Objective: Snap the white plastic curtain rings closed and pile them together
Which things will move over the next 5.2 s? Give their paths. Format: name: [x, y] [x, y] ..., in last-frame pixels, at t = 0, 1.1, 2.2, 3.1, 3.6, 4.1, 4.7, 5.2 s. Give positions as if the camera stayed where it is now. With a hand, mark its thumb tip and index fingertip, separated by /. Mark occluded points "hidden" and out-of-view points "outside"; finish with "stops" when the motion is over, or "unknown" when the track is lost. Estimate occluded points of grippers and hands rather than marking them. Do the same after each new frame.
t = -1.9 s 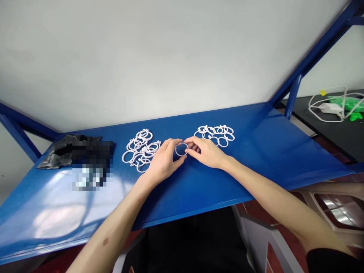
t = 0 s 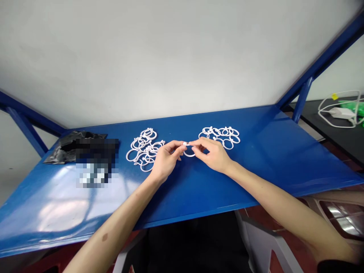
white plastic curtain ring: hidden [161, 145] [183, 151] [190, 152] [190, 156] hidden hidden hidden
white plastic curtain ring: hidden hidden [163, 142] [163, 142] [163, 142] [163, 142] [180, 144] [184, 150]
left hand: [188, 145]/[187, 146] [162, 147]/[165, 145] [183, 144]/[178, 147] [189, 149]/[189, 149] [185, 153]/[189, 155] [170, 145]/[167, 140] [179, 144]/[181, 135] [185, 145]/[185, 143]
right hand: [194, 148]/[188, 147] [222, 126]/[220, 122] [191, 150]/[191, 151] [192, 151]/[189, 151] [191, 157]/[187, 158] [215, 130]/[213, 131] [196, 143]/[194, 142] [191, 149]/[189, 149]

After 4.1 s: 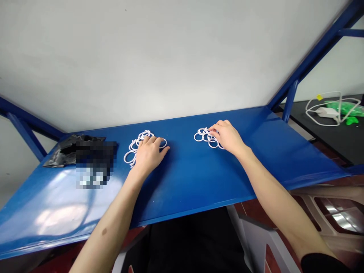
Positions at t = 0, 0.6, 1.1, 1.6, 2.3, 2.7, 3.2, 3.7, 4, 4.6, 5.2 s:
white plastic curtain ring: [162, 143] [176, 144] [180, 150] [186, 151] [185, 152] [195, 142] [218, 130] hidden hidden hidden hidden
white plastic curtain ring: hidden hidden hidden hidden hidden hidden hidden [178, 153] [183, 152] [184, 155] [221, 124]
left hand: [168, 146]/[164, 142] [176, 144]/[178, 135] [181, 145]/[181, 143] [189, 152]/[189, 149] [185, 147]/[184, 149] [176, 147]/[178, 146] [153, 147]/[156, 148] [177, 147]/[180, 147] [185, 148]/[183, 144] [182, 151]/[184, 154] [154, 142]/[156, 141]
right hand: [211, 130]/[208, 132] [192, 143]/[190, 142] [187, 149]/[185, 149] [187, 150]/[187, 150] [188, 150]/[187, 154] [197, 138]/[194, 139] [216, 127]/[214, 128] [194, 141]/[193, 140] [188, 151]/[186, 148] [187, 154]/[185, 158] [224, 121]/[222, 121]

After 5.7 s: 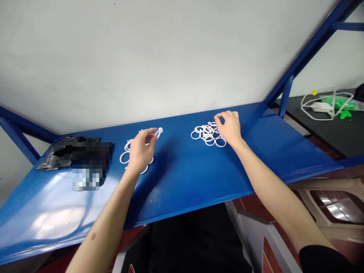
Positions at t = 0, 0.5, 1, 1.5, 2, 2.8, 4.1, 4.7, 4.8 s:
white plastic curtain ring: [157, 133] [181, 148] [179, 148] [181, 147] [183, 152] [209, 122] [205, 122] stops
white plastic curtain ring: hidden hidden hidden hidden hidden hidden [179, 146] [181, 152] [182, 154]
left hand: [158, 135]/[158, 130] [181, 146]/[180, 143] [180, 144]/[176, 147] [179, 142]/[180, 144] [179, 148]/[182, 149] [147, 140]/[145, 137] [186, 154]/[185, 156] [180, 148]/[180, 151] [179, 150]/[181, 153]
right hand: [217, 117]/[214, 119] [186, 146]/[184, 146] [181, 153]/[179, 140] [185, 146]/[183, 145] [184, 151]/[182, 153] [207, 121]/[205, 123] [182, 144]/[181, 149] [183, 149]/[183, 153] [183, 151]/[183, 155]

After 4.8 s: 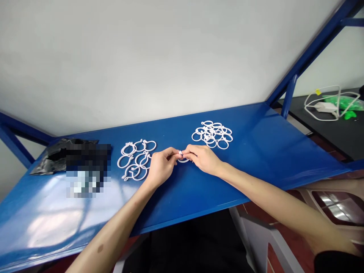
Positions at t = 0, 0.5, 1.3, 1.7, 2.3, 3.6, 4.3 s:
white plastic curtain ring: [183, 157] [198, 124] [205, 124] hidden hidden hidden hidden
white plastic curtain ring: [150, 146] [150, 146] [150, 146] [150, 148] [174, 154] [186, 155] [220, 132]
left hand: [180, 153]/[181, 156] [160, 140]/[159, 135] [148, 145]/[148, 142] [149, 144]/[151, 141] [175, 149]/[178, 144] [179, 152]/[182, 151] [150, 145]/[150, 143]
right hand: [183, 153]/[184, 158] [198, 129]/[196, 131] [210, 122]/[207, 125] [189, 141]/[187, 142] [181, 153]/[179, 150] [185, 153]/[181, 157] [215, 130]/[212, 132]

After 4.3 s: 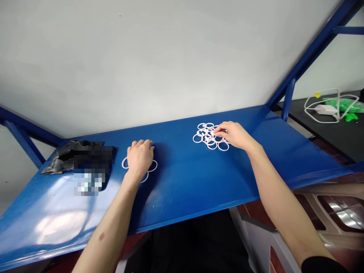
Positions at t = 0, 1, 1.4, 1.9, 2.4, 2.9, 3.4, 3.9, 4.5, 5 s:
white plastic curtain ring: hidden [182, 157] [184, 155] [189, 147] [207, 127] [197, 133] hidden hidden hidden hidden
white plastic curtain ring: hidden hidden hidden hidden [153, 162] [160, 158] [179, 159] [182, 155] [185, 155] [220, 127]
left hand: [152, 146]/[153, 145] [185, 153]/[180, 150] [186, 152]/[185, 151] [179, 153]/[182, 147] [152, 156]/[157, 154] [159, 152]/[160, 154] [179, 153]/[179, 152] [183, 151]/[183, 152] [180, 152]/[180, 145] [150, 157]/[158, 152]
right hand: [215, 132]/[212, 134] [183, 156]/[182, 152] [186, 154]/[186, 156] [188, 147]/[187, 149] [205, 127]/[204, 128] [200, 132]/[199, 132] [184, 157]/[182, 151] [186, 153]/[183, 153] [185, 151]/[183, 152] [219, 124]/[217, 125]

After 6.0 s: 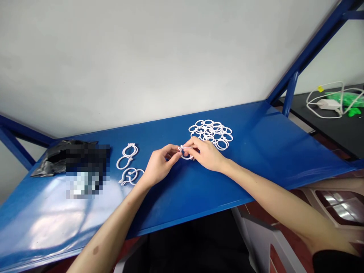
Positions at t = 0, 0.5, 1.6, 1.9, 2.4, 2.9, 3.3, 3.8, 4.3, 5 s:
white plastic curtain ring: [187, 153] [182, 157] [217, 125] hidden hidden hidden hidden hidden hidden hidden
white plastic curtain ring: [129, 152] [129, 152] hidden hidden [168, 162] [179, 153] [180, 156] [197, 133] [204, 136] hidden
white plastic curtain ring: [132, 149] [132, 149] [142, 148] [144, 148] [168, 154] [167, 154] [167, 154] [167, 154] [171, 155] [177, 158]
left hand: [182, 153]/[181, 151] [178, 153]/[177, 158] [145, 146]/[142, 143] [145, 149]/[144, 146] [171, 155]/[172, 151] [177, 150]/[176, 146] [179, 152]/[180, 153] [169, 150]/[176, 144] [169, 150]/[169, 151] [175, 152]/[176, 151]
right hand: [185, 149]/[183, 150] [184, 154]/[176, 154] [213, 120]/[212, 122] [205, 123]/[202, 124] [181, 171]/[175, 159] [183, 153]/[182, 152] [183, 156]/[181, 157] [200, 133]/[196, 135] [202, 135]/[201, 137] [200, 134]/[198, 134]

